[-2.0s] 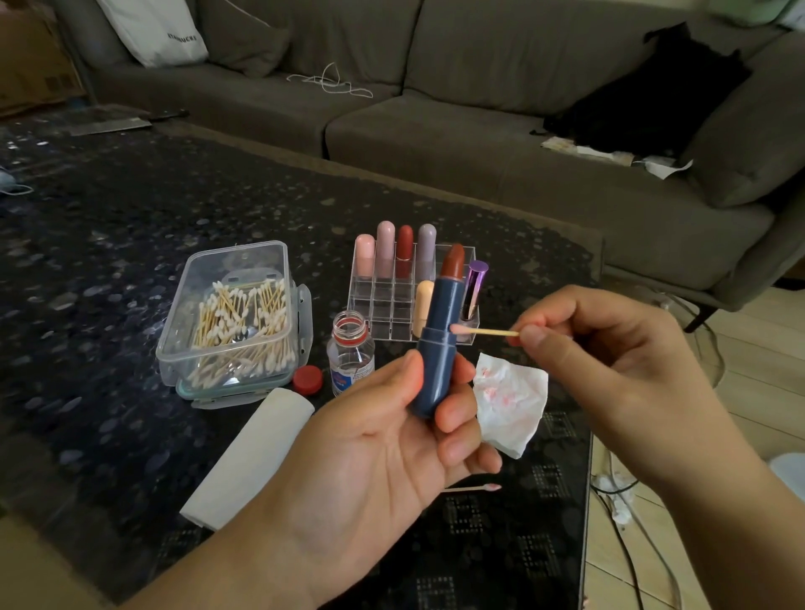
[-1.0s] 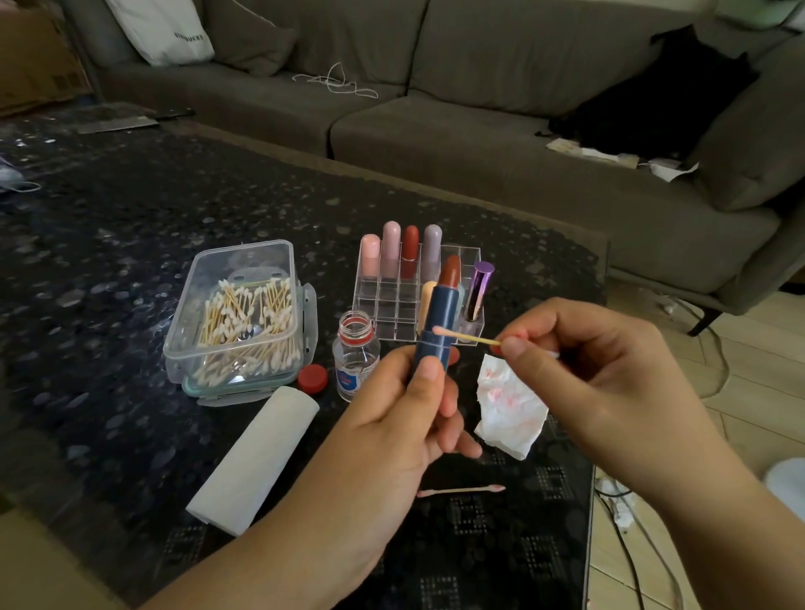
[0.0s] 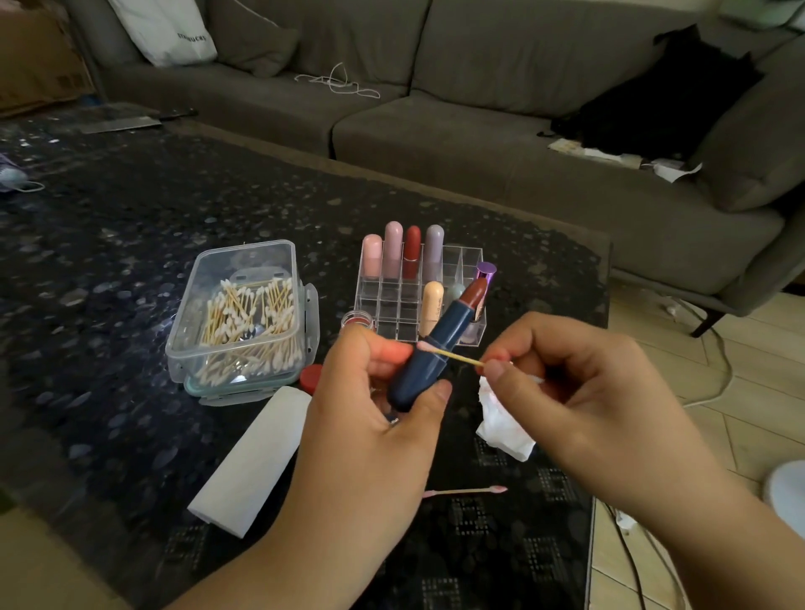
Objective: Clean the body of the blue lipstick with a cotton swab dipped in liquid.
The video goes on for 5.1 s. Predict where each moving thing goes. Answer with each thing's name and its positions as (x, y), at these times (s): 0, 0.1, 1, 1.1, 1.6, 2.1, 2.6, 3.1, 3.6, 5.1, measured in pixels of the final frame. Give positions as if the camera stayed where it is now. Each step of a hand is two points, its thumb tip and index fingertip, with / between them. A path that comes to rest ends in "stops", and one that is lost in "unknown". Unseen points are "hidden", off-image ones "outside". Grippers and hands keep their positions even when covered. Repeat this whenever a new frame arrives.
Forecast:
dark blue lipstick: (436, 347) (437, 347) (445, 319) (443, 322) (412, 312) (422, 383) (452, 399) stops
dark blue lipstick cap: hidden hidden hidden hidden hidden hidden hidden hidden (402, 425) (381, 382)
cotton swab: (470, 361) (481, 350) (501, 344) (496, 346) (504, 343) (526, 336) (563, 326) (558, 327) (564, 321) (448, 396)
left hand: (456, 388)/(430, 361) (455, 390)/(427, 361) (444, 353)/(450, 352) (431, 339)/(458, 353) (414, 349)/(434, 339) (434, 398)/(430, 381) (467, 404)/(452, 382) (467, 401)/(452, 367) (428, 406)/(418, 359) (370, 365)/(411, 376)
right hand: (480, 373)/(482, 397) (490, 361)/(494, 385) (511, 356)/(516, 374) (504, 359)/(508, 378) (509, 351)/(506, 372) (528, 341)/(517, 354) (567, 333)/(554, 346) (560, 332)/(549, 346) (566, 325)/(552, 339) (461, 409)/(443, 410)

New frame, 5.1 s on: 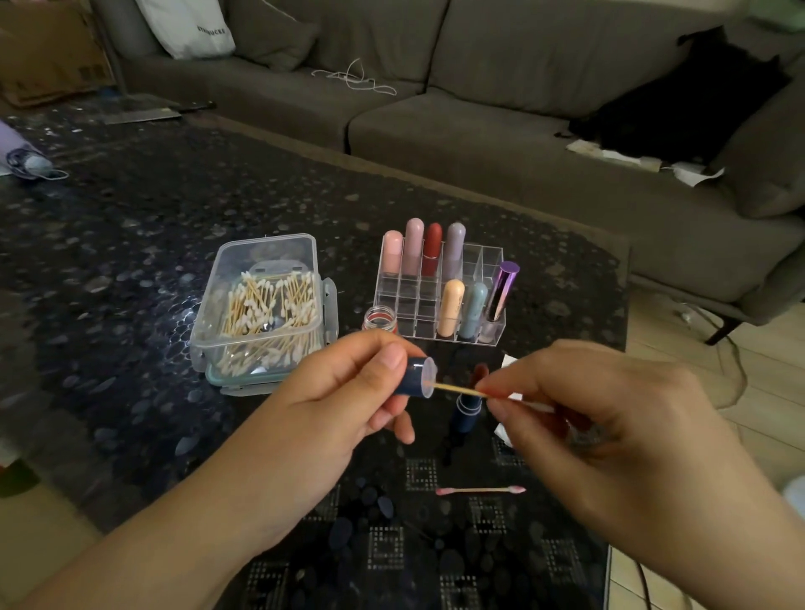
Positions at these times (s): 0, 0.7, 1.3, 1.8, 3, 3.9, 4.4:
cotton swab: (481, 394) (501, 381) (507, 391) (511, 395) (502, 385) (508, 394) (505, 380)
left hand: (405, 360)/(442, 373) (413, 371)/(448, 387) (422, 375)/(460, 369) (424, 380)/(458, 368) (414, 387)/(443, 359) (424, 395)/(458, 350) (439, 400)/(458, 371)
right hand: (494, 407)/(474, 408) (507, 398)/(491, 406) (507, 412)/(504, 421) (505, 416)/(507, 426) (504, 403)/(499, 417) (501, 411)/(509, 426) (500, 404)/(498, 418)

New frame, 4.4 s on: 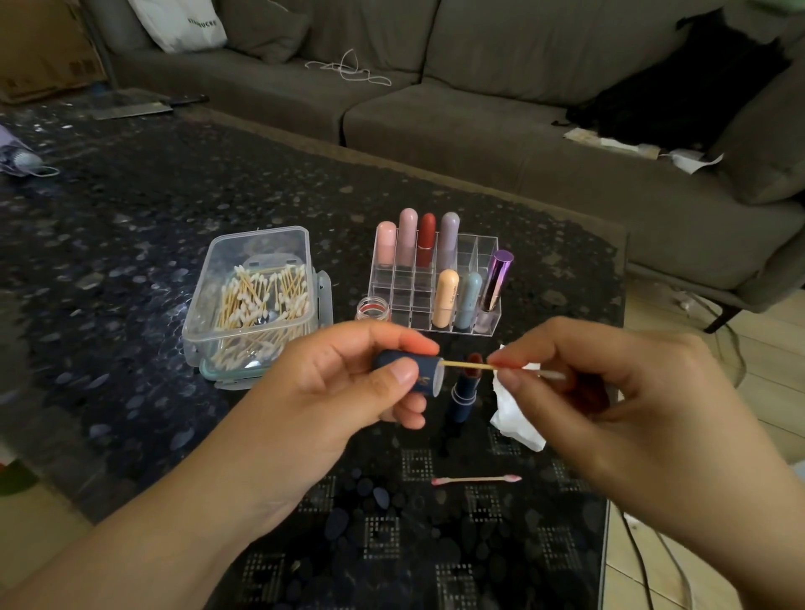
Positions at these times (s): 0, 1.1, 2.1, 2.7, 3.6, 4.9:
dark blue lipstick: (465, 391) (465, 391) (477, 370) (486, 416) (457, 396) (368, 346)
dark blue lipstick cap: (413, 372) (373, 385) (405, 414) hidden hidden (449, 339)
cotton swab: (494, 367) (467, 442) (470, 464) stops
left hand: (429, 388)/(448, 359) (389, 393)/(408, 361) (468, 416)/(452, 372) (486, 416)/(522, 441) (454, 409)/(472, 419) (380, 367)/(375, 351)
right hand: (490, 392)/(489, 405) (470, 436)/(476, 448) (457, 382)/(459, 389) (491, 389)/(462, 406) (485, 394)/(425, 353) (444, 347)/(447, 323)

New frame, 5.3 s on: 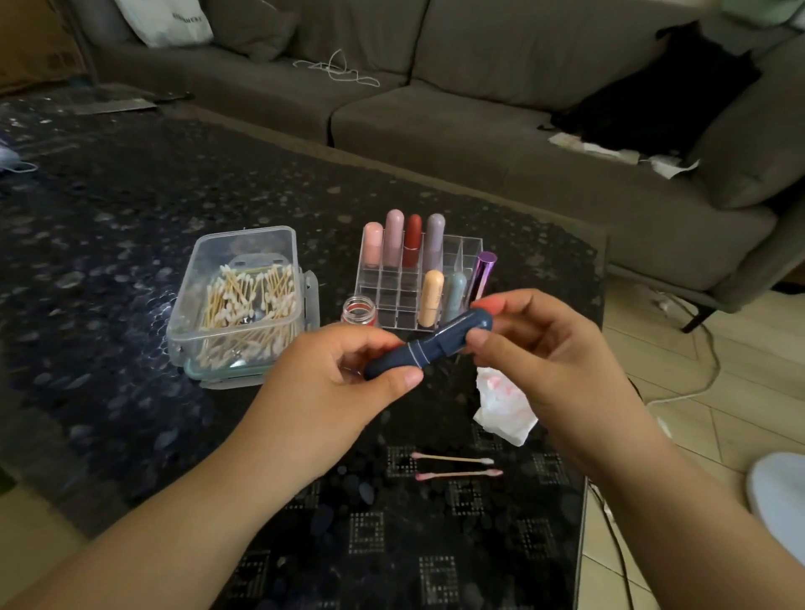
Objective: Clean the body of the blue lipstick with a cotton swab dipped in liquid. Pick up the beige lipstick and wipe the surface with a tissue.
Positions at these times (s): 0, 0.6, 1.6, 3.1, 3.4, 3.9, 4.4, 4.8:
dark blue lipstick: (413, 356) (438, 323) (451, 256) stops
dark blue lipstick cap: (464, 330) (483, 306) (454, 229) stops
beige lipstick: (429, 308) (429, 308) (429, 308) (424, 408) (431, 398) (407, 369) (404, 359) (415, 365)
beige lipstick cap: (433, 284) (433, 284) (433, 284) (472, 390) (472, 384) (499, 354) (445, 407) (446, 401)
left hand: (425, 375)/(431, 346) (441, 334)/(425, 289) (394, 230)/(396, 214) (446, 419)/(447, 399) (458, 407)/(456, 395) (415, 393)/(414, 378) (411, 384)/(412, 376) (423, 385)/(427, 382)
right hand: (463, 343)/(466, 317) (477, 317)/(488, 292) (446, 223)/(453, 202) (455, 385)/(460, 395) (463, 370)/(475, 384) (492, 360)/(495, 358) (435, 403)/(438, 372) (491, 353)/(486, 348)

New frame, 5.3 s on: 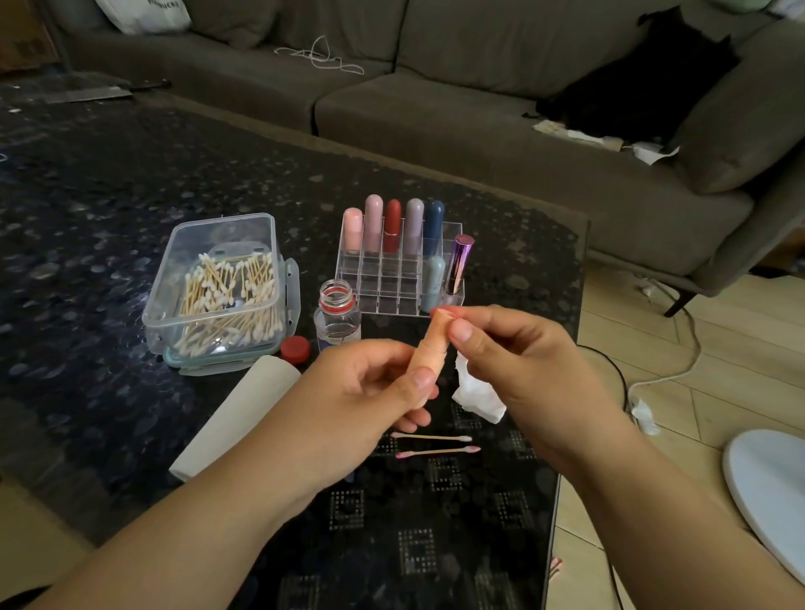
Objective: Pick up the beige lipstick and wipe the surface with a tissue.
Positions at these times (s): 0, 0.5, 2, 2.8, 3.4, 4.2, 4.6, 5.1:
beige lipstick: (429, 352) (423, 360) (432, 338) (449, 336) (455, 332) (463, 328) (466, 331) (477, 321)
stained white tissue: (478, 392) (478, 392) (478, 392) (475, 403) (494, 363) (491, 371) (495, 379) (501, 371)
left hand: (434, 369)/(450, 368) (469, 382)/(427, 374) (430, 353)/(443, 350) (467, 348)/(462, 351) (463, 355)/(471, 358) (484, 356)/(485, 370) (490, 372)/(481, 379) (486, 358)/(480, 367)
right hand: (456, 329)/(428, 310) (438, 332)/(414, 322) (512, 358)/(538, 382) (464, 341)/(467, 366) (503, 318)/(487, 330) (481, 323)/(434, 324) (481, 320)/(430, 349) (493, 308)/(435, 313)

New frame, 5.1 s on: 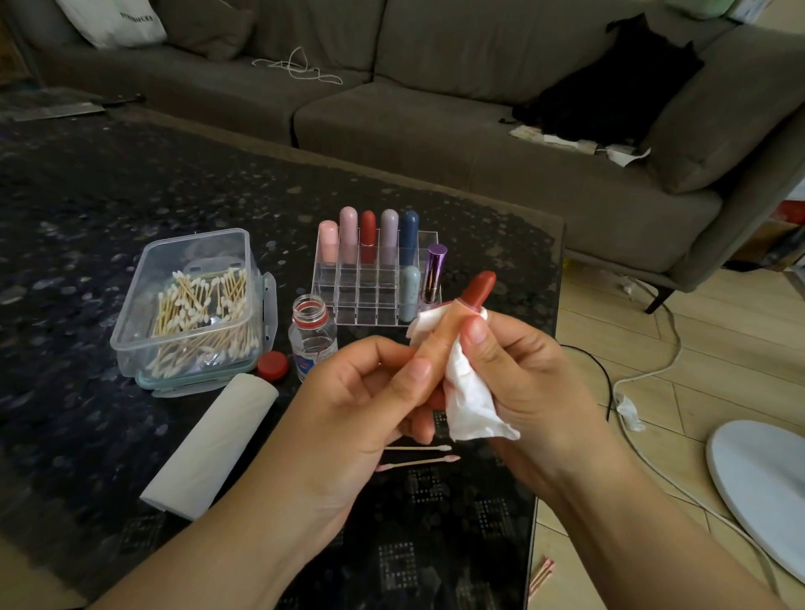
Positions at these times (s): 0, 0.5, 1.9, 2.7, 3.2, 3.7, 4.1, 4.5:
stained white tissue: (467, 384) (458, 374) (464, 359) (453, 358) (456, 359) (453, 358) (443, 363) (439, 362)
left hand: (450, 372)/(447, 380) (462, 370)/(435, 361) (437, 342)/(442, 354) (436, 356)/(426, 357) (439, 359)/(435, 362) (423, 355)/(429, 364) (438, 368)/(426, 353) (456, 377)/(428, 358)
right hand: (457, 321)/(403, 327) (458, 317)/(400, 328) (461, 320)/(414, 329) (459, 322)/(414, 326) (463, 326)/(418, 325) (460, 326)/(417, 335) (456, 332)/(415, 342) (447, 331)/(407, 347)

